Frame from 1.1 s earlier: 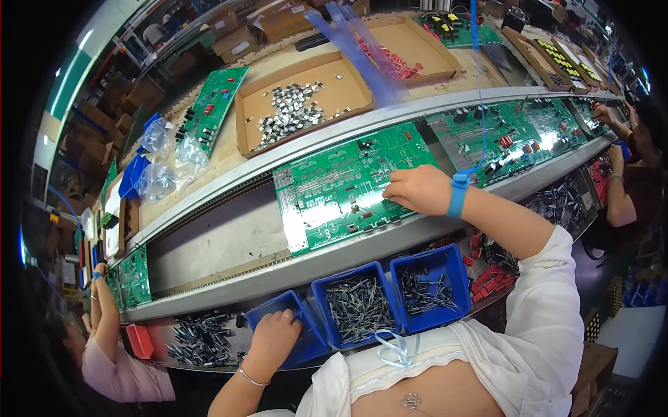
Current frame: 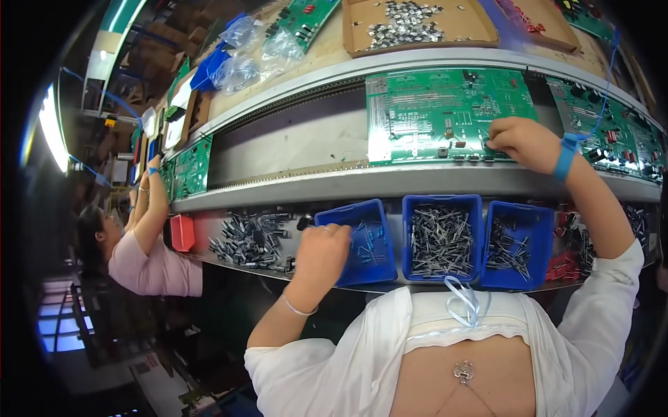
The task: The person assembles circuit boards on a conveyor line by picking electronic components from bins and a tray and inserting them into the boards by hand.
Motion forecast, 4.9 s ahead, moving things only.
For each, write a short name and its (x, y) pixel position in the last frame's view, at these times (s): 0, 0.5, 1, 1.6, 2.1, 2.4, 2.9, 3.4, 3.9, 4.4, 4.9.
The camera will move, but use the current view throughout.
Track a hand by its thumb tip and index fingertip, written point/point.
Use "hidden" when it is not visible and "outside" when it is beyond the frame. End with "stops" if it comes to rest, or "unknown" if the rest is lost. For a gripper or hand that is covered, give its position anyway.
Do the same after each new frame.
small blue capacitor: hidden hidden hidden (468, 118) (488, 131) hidden hidden hidden (486, 136) stops
left hand: (345, 241)/(345, 230) (336, 272)/(337, 264) (317, 276)/(324, 263) (503, 121)/(503, 114) (512, 118)/(512, 113) (515, 120)/(517, 118) (522, 126)/(525, 125) (508, 133)/(517, 134) (507, 144)/(518, 140) (513, 145)/(518, 139) (515, 127)/(526, 116)
right hand: (500, 149)/(495, 147) (482, 178)/(480, 175) (467, 245)/(448, 245) (387, 252)/(382, 245) (395, 247)/(391, 244) (385, 240)/(378, 236) (385, 240)/(383, 238) (378, 257)/(377, 254) (391, 280)/(387, 271) (394, 285)/(393, 270) (414, 295)/(409, 283)

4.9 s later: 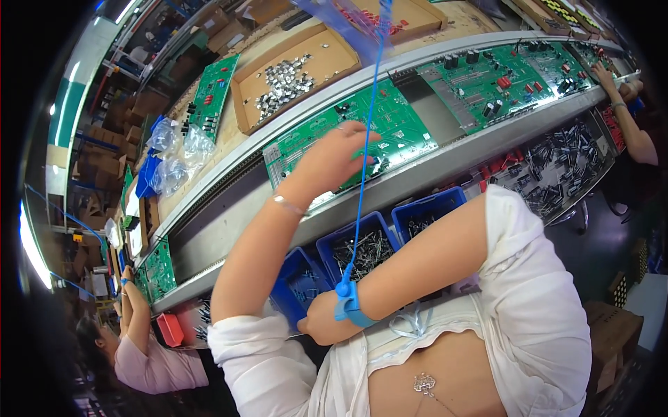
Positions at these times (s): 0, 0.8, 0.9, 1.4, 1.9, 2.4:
left hand: (362, 158)/(369, 142) (309, 301)/(308, 288) (309, 301)/(308, 290) (301, 298)/(301, 288) (290, 309)/(297, 298) (254, 238)/(267, 225)
right hand: (329, 329)/(324, 321) (363, 156)/(359, 152) (362, 157)/(358, 153) (367, 168)/(362, 163) (371, 172)/(362, 170) (356, 222)/(345, 215)

